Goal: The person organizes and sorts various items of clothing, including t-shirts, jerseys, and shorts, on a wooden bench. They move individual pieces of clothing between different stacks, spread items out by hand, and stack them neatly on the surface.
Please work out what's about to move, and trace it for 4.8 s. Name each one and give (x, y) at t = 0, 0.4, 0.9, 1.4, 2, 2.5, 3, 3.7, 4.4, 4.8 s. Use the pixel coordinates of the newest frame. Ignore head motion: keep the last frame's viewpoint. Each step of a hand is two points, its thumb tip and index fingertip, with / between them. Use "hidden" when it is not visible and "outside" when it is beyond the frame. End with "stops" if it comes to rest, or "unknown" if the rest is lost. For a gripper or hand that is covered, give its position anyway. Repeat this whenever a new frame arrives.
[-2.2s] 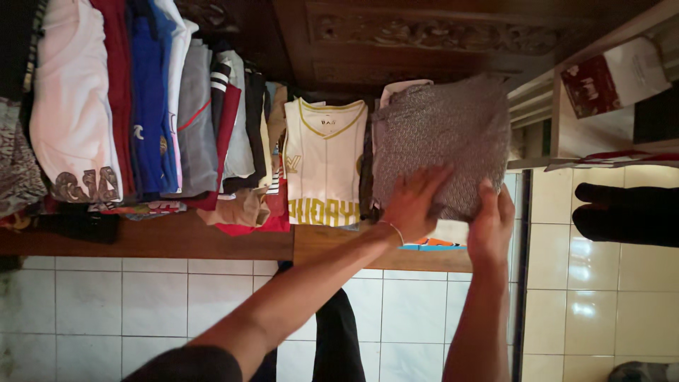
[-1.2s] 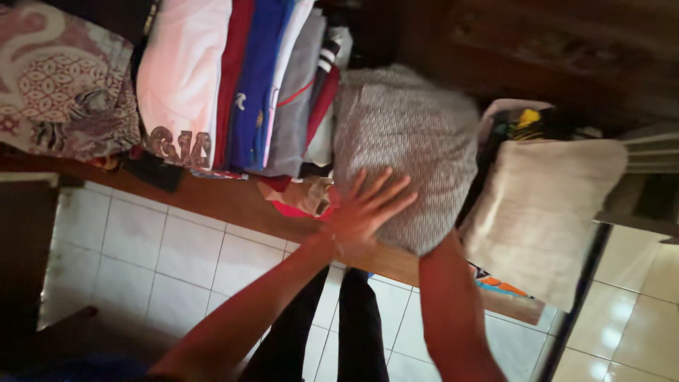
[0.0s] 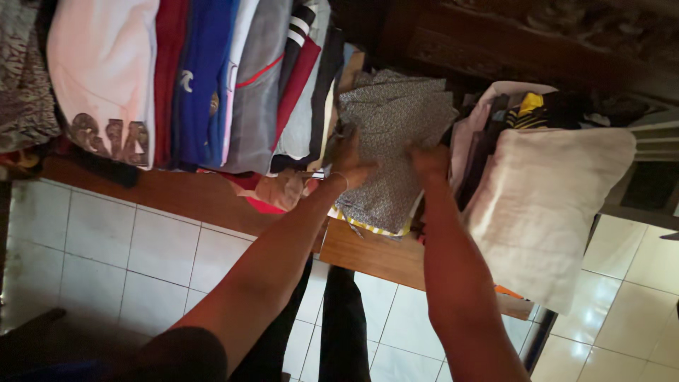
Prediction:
cream folded garment: (545, 210) (545, 210) (545, 210) (549, 206) (546, 204) (541, 202) (535, 203) (567, 215) (385, 225) (354, 188)
left hand: (377, 167)/(358, 125) (375, 163)/(358, 115) (378, 135)/(392, 92) (492, 224)/(483, 186) (499, 216)/(483, 205) (486, 220)/(473, 195) (479, 221)/(468, 192) (487, 216)/(476, 198) (346, 178)/(376, 172) (314, 128)/(337, 126)
right hand: (413, 144)/(429, 139) (415, 141)/(434, 132) (504, 202)/(537, 186) (541, 209)/(593, 196) (563, 232)/(596, 223) (578, 263)/(595, 270) (573, 267)/(572, 272) (641, 294)/(667, 281) (436, 313)/(451, 273) (407, 241)/(404, 222)

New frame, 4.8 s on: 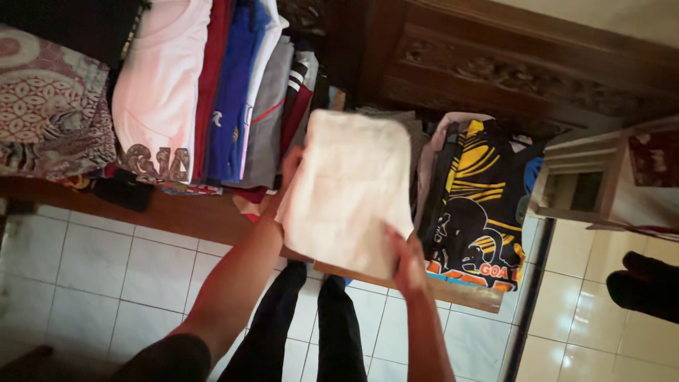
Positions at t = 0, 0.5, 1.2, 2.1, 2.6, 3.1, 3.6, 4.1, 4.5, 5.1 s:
cream folded garment: (348, 193) (364, 162) (364, 164) (374, 164) stops
black and yellow graphic jersey: (483, 204) (483, 204) (483, 204) (483, 204) (483, 204) (498, 192) (469, 208) (373, 217) (370, 176) (356, 157)
left hand: (316, 145)/(332, 145) (344, 162)/(329, 153) (344, 173)/(337, 166) (348, 181)/(326, 156) (366, 235)/(354, 206) (385, 240)/(382, 222) (442, 195)/(473, 200) (372, 170)/(390, 174) (332, 153)/(345, 159) (338, 185)/(320, 185)
right hand: (393, 231)/(389, 219) (375, 199)/(386, 197) (386, 191)/(399, 198) (429, 226)/(450, 198) (462, 268)/(465, 244) (520, 266)/(513, 242) (484, 279)/(468, 250) (377, 293)/(371, 271) (350, 256)/(348, 241) (354, 219)/(351, 204)

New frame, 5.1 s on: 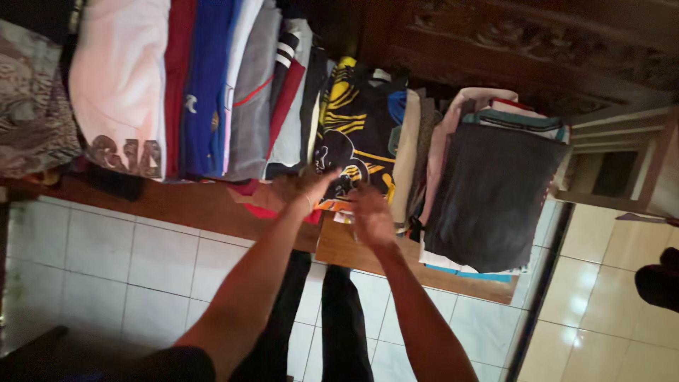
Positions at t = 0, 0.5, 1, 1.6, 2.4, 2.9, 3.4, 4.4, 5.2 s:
black and yellow graphic jersey: (361, 140) (366, 142) (378, 148) (380, 151) (381, 149) (384, 144) (386, 86) stops
dark grey folded garment: (493, 196) (493, 196) (493, 196) (493, 196) (493, 196) (493, 196) (496, 195) (509, 197) (476, 208)
left hand: (340, 170)/(321, 169) (332, 188)/(326, 182) (340, 176)/(332, 169) (366, 94)/(362, 91) (342, 181)/(332, 180) (341, 196)/(331, 186) (443, 245)/(457, 220) (503, 277)/(500, 217) (435, 266)/(491, 236)
right hand: (356, 209)/(354, 193) (387, 168)/(391, 180) (404, 164)/(415, 162) (419, 107)/(426, 113) (396, 182)/(417, 174) (399, 210)/(417, 184) (503, 236)/(536, 227) (523, 233)/(520, 223) (526, 199)/(497, 173)

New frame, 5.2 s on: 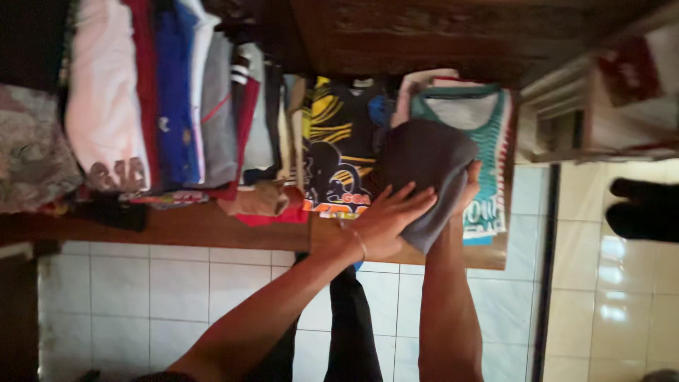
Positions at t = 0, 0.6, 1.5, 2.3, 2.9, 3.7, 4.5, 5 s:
dark grey folded garment: (424, 178) (316, 147) (332, 150) stops
left hand: (397, 236)/(436, 198) (337, 214)/(349, 166) (334, 167)/(309, 133) (338, 136)/(313, 107) (335, 155)/(325, 129) (330, 148)/(320, 121) (326, 147)/(320, 123) (323, 150)/(309, 125)
right hand: (474, 166)/(445, 147) (379, 114)/(357, 107) (356, 134)/(371, 103) (351, 157)/(360, 133) (342, 150)/(351, 120) (363, 125)/(380, 103) (362, 174)/(373, 150) (365, 203)/(373, 183)

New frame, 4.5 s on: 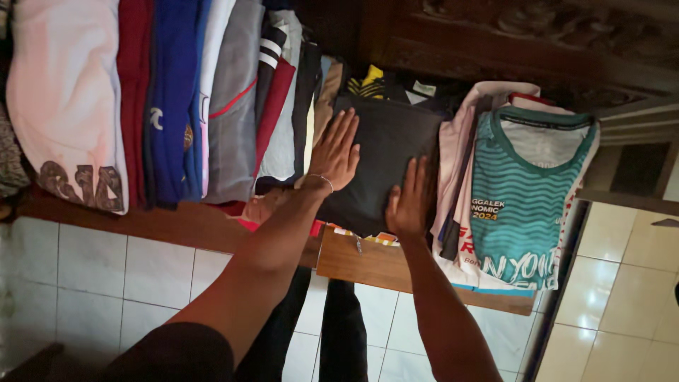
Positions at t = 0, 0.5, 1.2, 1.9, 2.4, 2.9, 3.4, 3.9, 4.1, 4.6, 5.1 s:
teal wave-patterned jersey: (525, 197) (525, 197) (525, 197) (546, 192) (462, 260) (421, 255) (405, 313) (401, 155) (380, 126) (375, 130) (382, 141)
left hand: (356, 146)/(354, 116) (350, 147)/(338, 113) (313, 270)/(311, 265) (340, 257)/(350, 245) (460, 220)/(465, 260) (401, 268)/(413, 238) (376, 365)/(381, 306) (373, 220)/(377, 195) (362, 196)/(359, 185) (338, 178)/(326, 176) (317, 182)/(319, 180)
right hand: (397, 187)/(415, 160) (395, 221)/(407, 199) (553, 254)/(530, 250) (568, 230)/(550, 220) (475, 281)/(448, 268) (433, 324)/(392, 290) (419, 224)/(383, 210) (446, 73)/(420, 65) (435, 78)/(414, 75) (409, 121)/(419, 116) (419, 130)/(432, 105)

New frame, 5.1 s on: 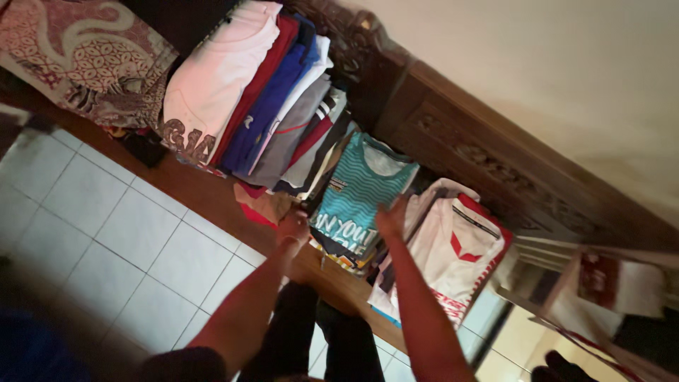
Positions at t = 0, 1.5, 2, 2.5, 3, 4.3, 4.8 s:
white jersey with red lettering: (456, 260) (456, 260) (447, 252) (445, 233) (407, 237) (376, 203) (360, 201)
left hand: (306, 214)/(308, 213) (287, 297)/(287, 288) (341, 308)/(343, 304) (423, 275)/(434, 277) (405, 239)/(419, 247) (352, 267)/(362, 258) (327, 226)/(323, 228)
right hand: (385, 202)/(397, 189) (425, 314)/(424, 315) (445, 293)/(440, 291) (443, 272)/(442, 257) (402, 298)/(391, 290) (419, 167)/(404, 160) (405, 192)/(394, 189)

